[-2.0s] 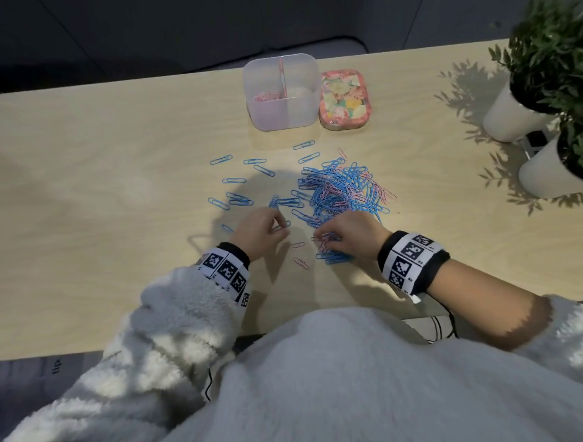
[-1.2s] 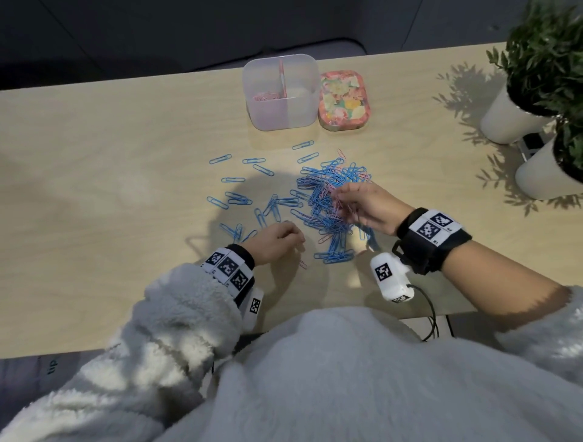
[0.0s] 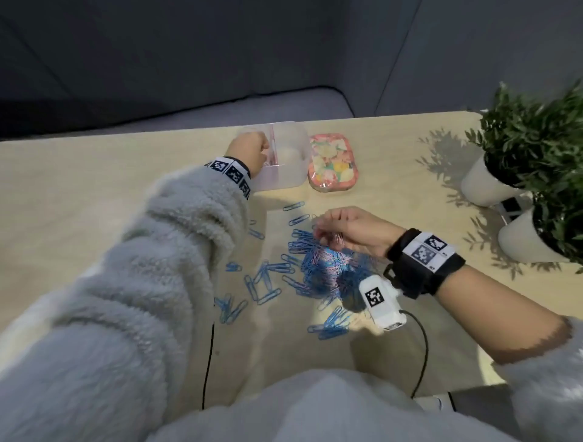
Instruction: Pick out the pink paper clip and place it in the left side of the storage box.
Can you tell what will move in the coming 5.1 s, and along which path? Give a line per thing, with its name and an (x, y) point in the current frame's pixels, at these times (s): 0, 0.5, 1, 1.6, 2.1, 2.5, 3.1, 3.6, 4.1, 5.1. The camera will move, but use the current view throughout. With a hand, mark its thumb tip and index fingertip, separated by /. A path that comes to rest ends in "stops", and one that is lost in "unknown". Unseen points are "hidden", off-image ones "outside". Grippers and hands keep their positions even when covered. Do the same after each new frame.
bunch of pink paper clips: (332, 237) (275, 145) (252, 161) hidden hidden hidden hidden hidden hidden hidden
left hand: (259, 153)/(264, 149) (260, 247)/(273, 245) (285, 281)/(292, 274) (291, 291)/(292, 286) (282, 284)/(285, 283) (307, 277)/(317, 278) (309, 272)/(310, 275) (298, 268)/(301, 278) (281, 283)/(282, 282) (322, 302)/(316, 292)
right hand: (317, 225)/(318, 231) (265, 135)/(262, 133) (304, 167)/(293, 170) (350, 273)/(340, 274) (359, 271)/(356, 272) (339, 293)/(336, 283) (367, 270)/(361, 273) (343, 286)/(342, 285) (360, 271)/(349, 267) (334, 298)/(333, 295)

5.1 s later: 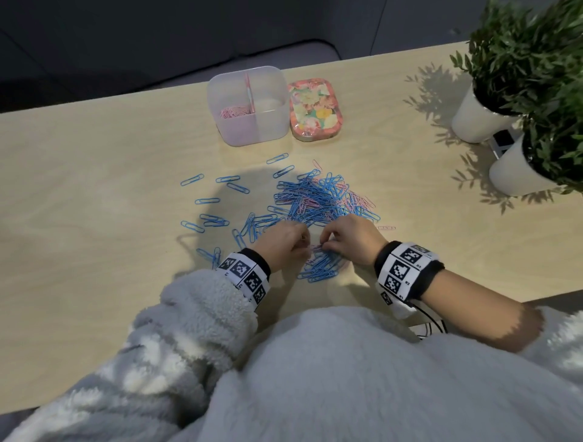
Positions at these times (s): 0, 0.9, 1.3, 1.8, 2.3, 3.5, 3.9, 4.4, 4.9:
pile of mostly blue paper clips: (319, 199) (319, 199) (319, 199) (319, 199) (319, 199) (310, 185) (295, 191) (299, 186) (299, 182)
bunch of pink paper clips: hidden hidden (355, 201) (313, 133) (226, 108) hidden hidden hidden hidden
left hand: (310, 249)/(304, 240) (290, 233)/(295, 237) (311, 248)/(301, 251) (297, 251)/(292, 250) (238, 160)/(231, 162) (292, 225)/(292, 218) (287, 216)/(280, 206) (269, 207)/(268, 209) (288, 213)/(286, 211)
right hand: (321, 244)/(321, 242) (326, 242)/(329, 241) (337, 206)/(341, 211) (308, 123)/(299, 122) (227, 68)/(224, 77) (330, 218)/(320, 216) (313, 206)/(309, 205) (333, 197)/(332, 201) (307, 206)/(305, 209)

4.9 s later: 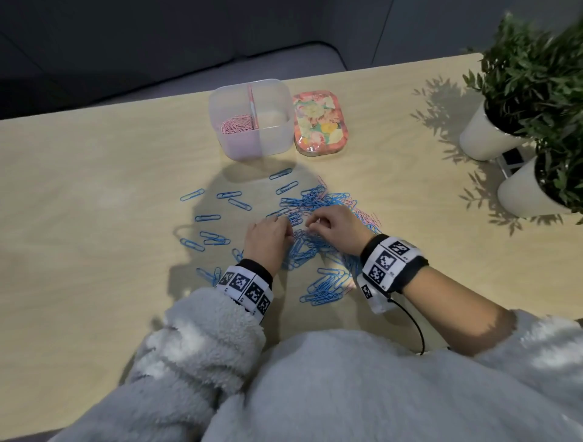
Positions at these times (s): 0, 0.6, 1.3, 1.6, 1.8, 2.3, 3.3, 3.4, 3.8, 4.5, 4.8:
bunch of pink paper clips: hidden (346, 220) (334, 215) (329, 213) hidden hidden hidden hidden hidden hidden hidden
left hand: (291, 232)/(289, 229) (284, 215)/(281, 223) (278, 227)/(280, 230) (265, 209)/(272, 216) (267, 206)/(275, 210) (259, 221)/(259, 215) (295, 247)/(292, 243) (290, 248)/(289, 244) (287, 219)/(286, 227) (298, 216)/(292, 219) (298, 222)/(293, 219)
right hand: (311, 225)/(308, 228) (344, 211)/(335, 210) (326, 213)/(323, 211) (319, 197)/(321, 208) (289, 213)/(294, 213) (298, 247)/(298, 248) (309, 190)/(317, 204) (295, 204)/(304, 210) (297, 221)/(299, 223) (330, 222)/(328, 220) (314, 230)/(313, 226)

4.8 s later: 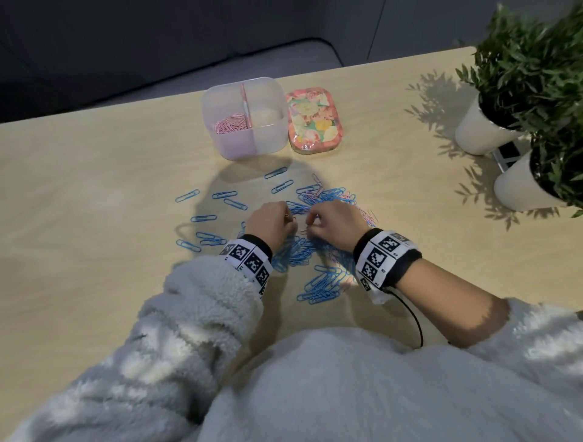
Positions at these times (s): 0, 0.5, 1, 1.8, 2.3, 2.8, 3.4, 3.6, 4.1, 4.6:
bunch of pink paper clips: hidden (285, 218) (274, 212) hidden hidden (283, 204) (279, 207) (278, 208) (275, 211) hidden
left hand: (294, 221)/(289, 218) (295, 222)/(293, 228) (285, 197)/(287, 202) (297, 207)/(291, 205) (287, 203)/(289, 214) (298, 189)/(302, 195) (284, 199)/(280, 202) (295, 196)/(293, 203) (288, 218)/(284, 218) (288, 224)/(289, 225)
right hand: (310, 228)/(309, 225) (333, 199)/(329, 195) (298, 209)/(300, 203) (312, 197)/(309, 197) (316, 182)/(321, 193) (318, 184)/(318, 187) (324, 192)/(324, 195) (331, 177)/(331, 176) (324, 171)/(329, 185) (323, 203)/(326, 205)

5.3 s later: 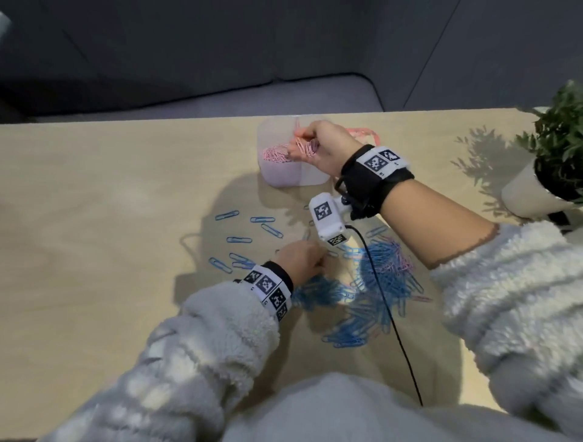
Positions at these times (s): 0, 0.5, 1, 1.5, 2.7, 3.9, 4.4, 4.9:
pile of mostly blue paper clips: (364, 287) (364, 287) (364, 287) (379, 283) (423, 309) stops
bunch of pink paper clips: (305, 148) (280, 150) hidden hidden hidden hidden hidden hidden
left hand: (322, 264)/(318, 259) (290, 175)/(288, 175) (289, 141)/(285, 133) (356, 261)/(357, 253) (340, 252)/(340, 247) (351, 240)/(350, 240) (375, 250)/(374, 246) (388, 265)/(386, 259)
right hand: (301, 137)/(297, 136) (330, 113)/(316, 113) (425, 234)/(411, 233) (391, 256)/(385, 253) (419, 250)/(424, 256) (441, 275)/(452, 270) (447, 276)/(447, 276) (454, 241)/(459, 255)

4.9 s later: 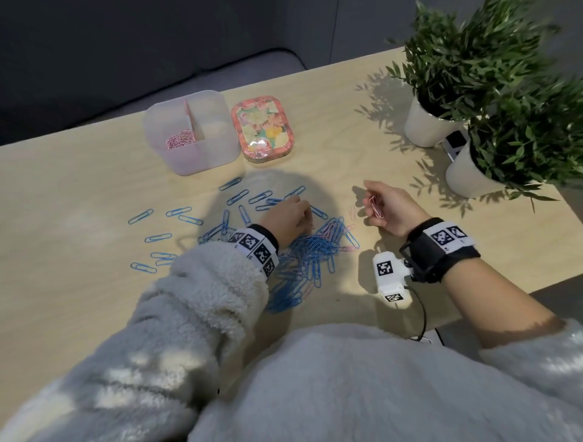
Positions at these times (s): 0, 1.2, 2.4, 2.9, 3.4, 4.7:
pile of mostly blue paper clips: (310, 251) (310, 251) (310, 251) (310, 251) (310, 251) (273, 257)
bunch of pink paper clips: (375, 207) (374, 207) (357, 242) (346, 198) (217, 126) (176, 142)
left hand: (310, 223)/(308, 219) (322, 225)/(319, 232) (301, 217)/(298, 225) (164, 133)/(167, 141) (161, 119)/(167, 113) (250, 262)/(251, 254)
right hand: (362, 184)/(367, 196) (359, 212)/(361, 217) (347, 250)/(357, 253) (334, 209)/(337, 209) (215, 116)/(204, 115) (327, 242)/(323, 240)

